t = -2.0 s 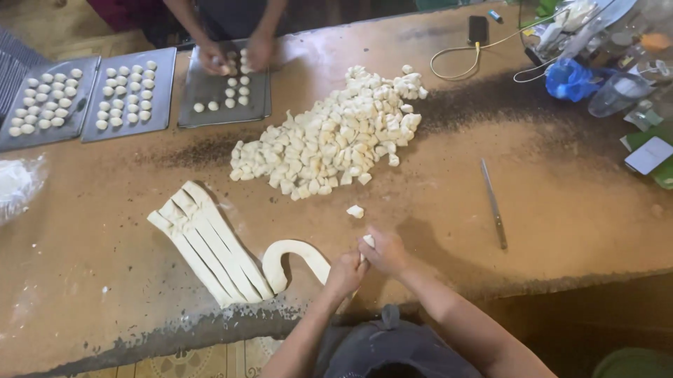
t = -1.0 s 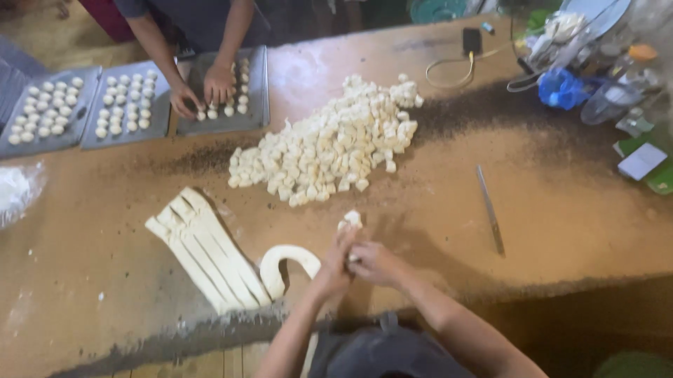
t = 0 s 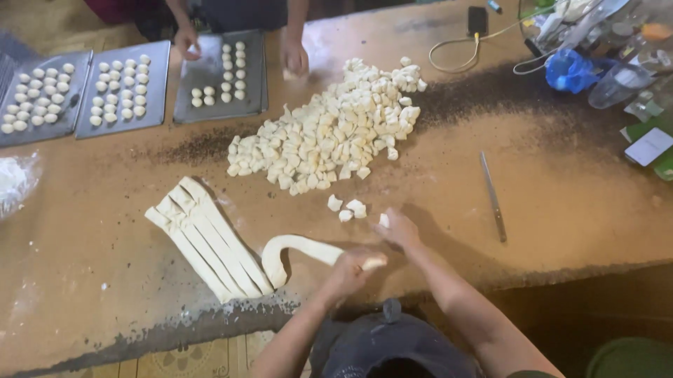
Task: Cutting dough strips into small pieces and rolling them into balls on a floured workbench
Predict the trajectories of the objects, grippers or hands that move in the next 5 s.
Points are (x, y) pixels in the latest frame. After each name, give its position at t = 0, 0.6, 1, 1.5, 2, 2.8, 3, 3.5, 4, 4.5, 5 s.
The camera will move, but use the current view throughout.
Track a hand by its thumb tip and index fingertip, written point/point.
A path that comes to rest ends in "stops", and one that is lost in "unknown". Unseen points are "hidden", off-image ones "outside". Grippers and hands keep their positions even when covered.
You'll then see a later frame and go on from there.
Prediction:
long dough strip: (313, 249) (309, 244) (302, 244) (295, 233) (293, 238) (288, 238) (298, 248) (293, 252) (286, 246) (288, 247) (308, 254)
left hand: (384, 265)/(390, 259) (373, 257)/(377, 248) (357, 240)/(354, 235) (350, 242)/(353, 214) (347, 247)/(347, 214) (345, 238)/(354, 215) (364, 249)/(365, 251) (346, 244)/(346, 228) (344, 248)/(346, 219) (344, 256)/(348, 228) (366, 263)/(373, 256)
right hand: (373, 226)/(385, 220) (364, 233)/(376, 221) (349, 235)/(352, 222) (343, 240)/(347, 236) (343, 241)/(352, 223) (336, 237)/(339, 231) (356, 222)/(365, 220) (337, 239)/(340, 226) (339, 248)/(341, 239) (343, 245)/(351, 223) (359, 233)/(371, 221)

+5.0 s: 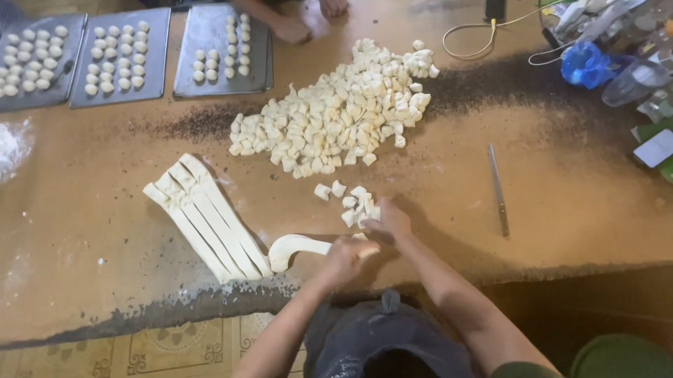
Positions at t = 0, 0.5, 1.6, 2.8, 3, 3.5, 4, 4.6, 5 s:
long dough strip: (310, 245) (304, 254) (293, 258) (332, 252) (338, 226) (320, 230) (293, 249) (346, 225) (348, 235)
left hand: (369, 256)/(376, 250) (353, 241)/(357, 217) (338, 252)/(342, 229) (346, 251)/(345, 234) (331, 242)/(341, 215) (337, 229)/(308, 182) (222, 202)/(208, 184) (352, 242)/(351, 210) (353, 244)/(364, 228)
right hand: (362, 226)/(374, 214) (344, 236)/(345, 225) (345, 241)/(350, 216) (351, 241)/(353, 211) (335, 240)/(333, 231) (342, 241)/(348, 201) (363, 271)/(365, 260) (339, 236)/(344, 224) (343, 239)/(344, 230)

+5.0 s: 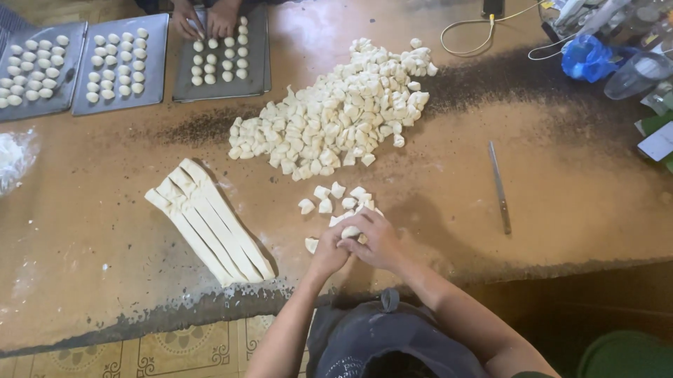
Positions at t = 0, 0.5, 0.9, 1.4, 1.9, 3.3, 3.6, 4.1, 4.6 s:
long dough strip: (348, 232) (335, 249) (340, 252) (321, 243) (344, 224) (354, 234) (337, 226) (356, 238) (352, 232)
left hand: (354, 241)/(364, 224) (335, 246)/(343, 203) (363, 256)/(365, 255) (356, 239)/(359, 236) (347, 234)/(351, 214) (358, 241)/(359, 243) (352, 246)/(348, 207) (365, 246)/(367, 244) (359, 241)/(360, 244)
right hand: (343, 236)/(344, 227) (346, 239)/(345, 229) (359, 223)/(370, 219) (346, 225)/(354, 219) (338, 233)/(340, 225) (347, 220)/(354, 216) (351, 232)/(358, 209) (354, 221)/(365, 207) (349, 216)/(360, 218)

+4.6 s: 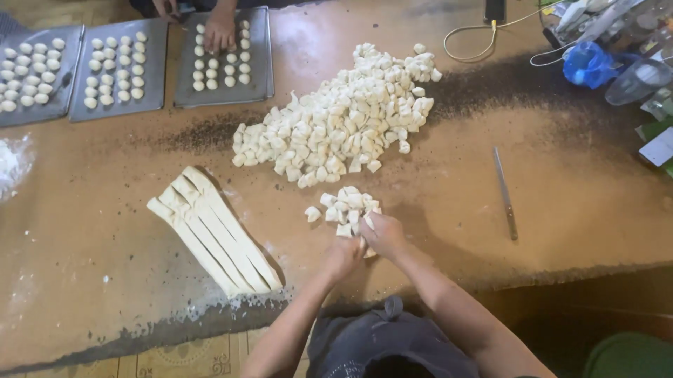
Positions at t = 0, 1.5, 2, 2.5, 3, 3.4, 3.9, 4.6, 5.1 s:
long dough strip: (236, 228) (236, 228) (236, 228) (236, 228) (241, 234) (237, 213) (309, 249) (282, 251) (283, 256)
handful of small dough pieces: (346, 208) (346, 208) (389, 162) (366, 168) stops
left hand: (368, 252)/(369, 254) (340, 233)/(332, 218) (386, 176)/(388, 142) (342, 224)/(336, 209) (200, 172)/(190, 168) (290, 214)/(295, 200) (404, 254)/(403, 232) (356, 269)/(346, 243) (349, 255)/(350, 229)
right hand: (356, 226)/(367, 227) (361, 244)/(373, 202) (376, 179)/(400, 150) (418, 159)/(427, 147) (344, 264)/(345, 255) (346, 259)/(346, 250) (389, 229)/(383, 224) (327, 248)/(344, 244) (310, 234)/(318, 236)

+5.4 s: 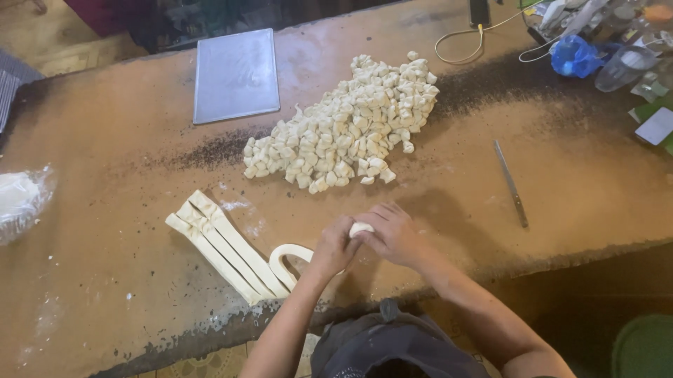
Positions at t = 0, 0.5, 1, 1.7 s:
left hand: (366, 236)/(361, 224) (363, 252)/(365, 232) (371, 263)/(378, 259) (358, 254)/(363, 237)
right hand: (356, 230)/(354, 219) (360, 234)/(364, 223) (358, 233)/(369, 229) (356, 237)/(364, 222)

